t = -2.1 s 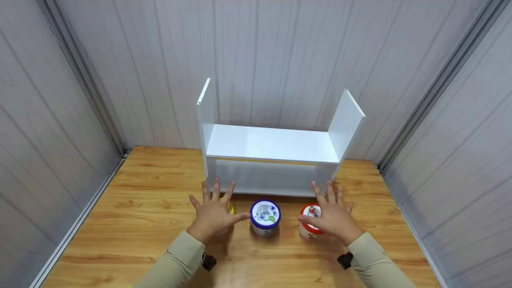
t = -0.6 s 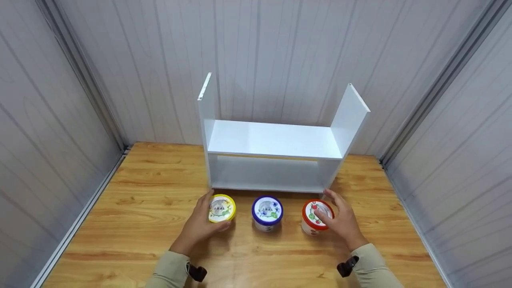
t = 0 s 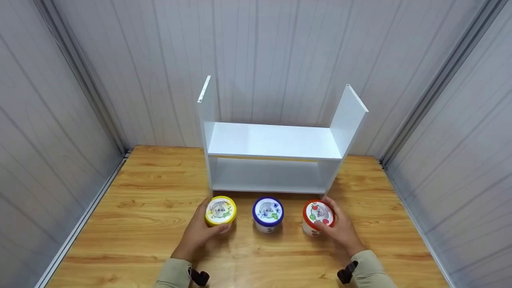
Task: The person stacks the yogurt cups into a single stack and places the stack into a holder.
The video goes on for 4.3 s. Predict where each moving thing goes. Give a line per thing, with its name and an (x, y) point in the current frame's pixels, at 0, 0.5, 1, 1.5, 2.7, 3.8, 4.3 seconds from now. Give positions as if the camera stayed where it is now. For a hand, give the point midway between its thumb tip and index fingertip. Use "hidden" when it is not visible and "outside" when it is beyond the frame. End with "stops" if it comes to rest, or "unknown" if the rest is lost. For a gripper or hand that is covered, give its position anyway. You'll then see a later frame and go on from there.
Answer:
yogurt cup with red lid: (317, 218) (317, 218) (317, 218) (317, 218) (316, 217) (310, 205) (309, 199)
right hand: (317, 208) (318, 211) (319, 212) (320, 212) (319, 211) (314, 199) (311, 193)

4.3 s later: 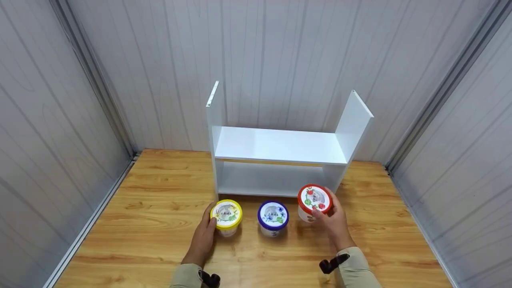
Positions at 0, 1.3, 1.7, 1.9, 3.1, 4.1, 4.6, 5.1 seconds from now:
yogurt cup with red lid: (314, 203) (301, 195) (296, 195) (293, 196) (277, 195) (270, 196) (262, 197) (258, 197)
right hand: (316, 197) (304, 188) (298, 187) (296, 188) (279, 187) (270, 189) (264, 190) (260, 190)

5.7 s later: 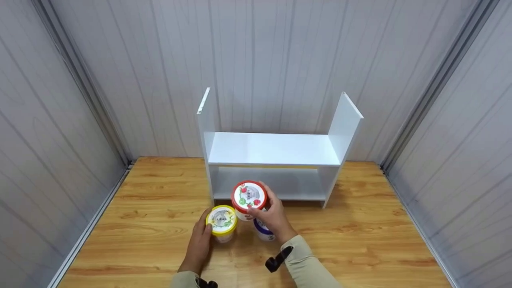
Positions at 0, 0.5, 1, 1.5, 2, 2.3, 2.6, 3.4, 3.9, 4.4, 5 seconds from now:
yogurt cup with red lid: (249, 200) (246, 199) (244, 200) (240, 202) (233, 204) (230, 206) (227, 206) (223, 208) stops
right hand: (251, 194) (248, 191) (245, 193) (241, 195) (235, 197) (231, 198) (229, 199) (225, 199) stops

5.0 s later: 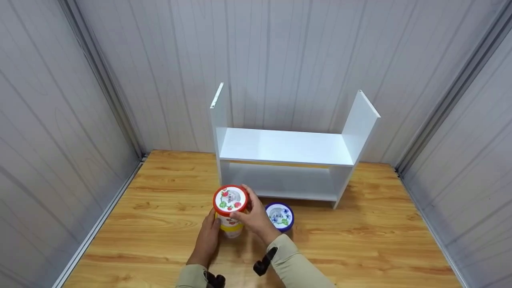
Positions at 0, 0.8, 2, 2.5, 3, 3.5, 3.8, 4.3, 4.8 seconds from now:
right hand: (234, 196) (252, 190) (280, 197) (282, 202) (281, 208) (280, 210) (279, 212) stops

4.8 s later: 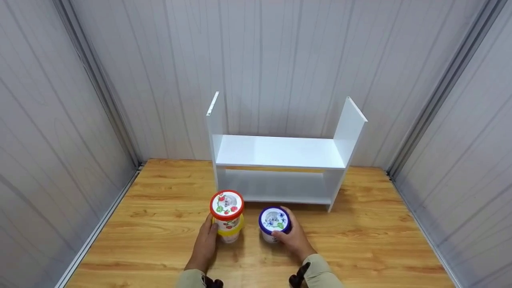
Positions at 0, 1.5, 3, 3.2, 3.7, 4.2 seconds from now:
yogurt cup with blue lid: (274, 224) (273, 215) (270, 202) (270, 201) (268, 198) (265, 193)
right hand: (274, 218) (274, 206) (270, 193) (269, 192) (267, 188) (266, 183)

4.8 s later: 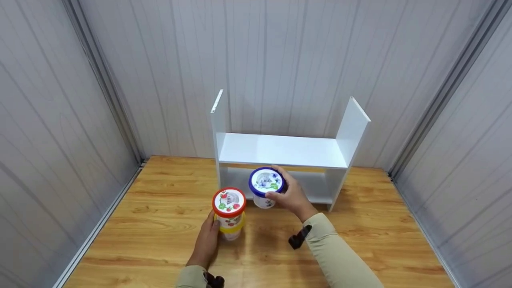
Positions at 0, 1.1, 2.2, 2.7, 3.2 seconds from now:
yogurt cup with blue lid: hidden (259, 181) (244, 182) (238, 183) (234, 184)

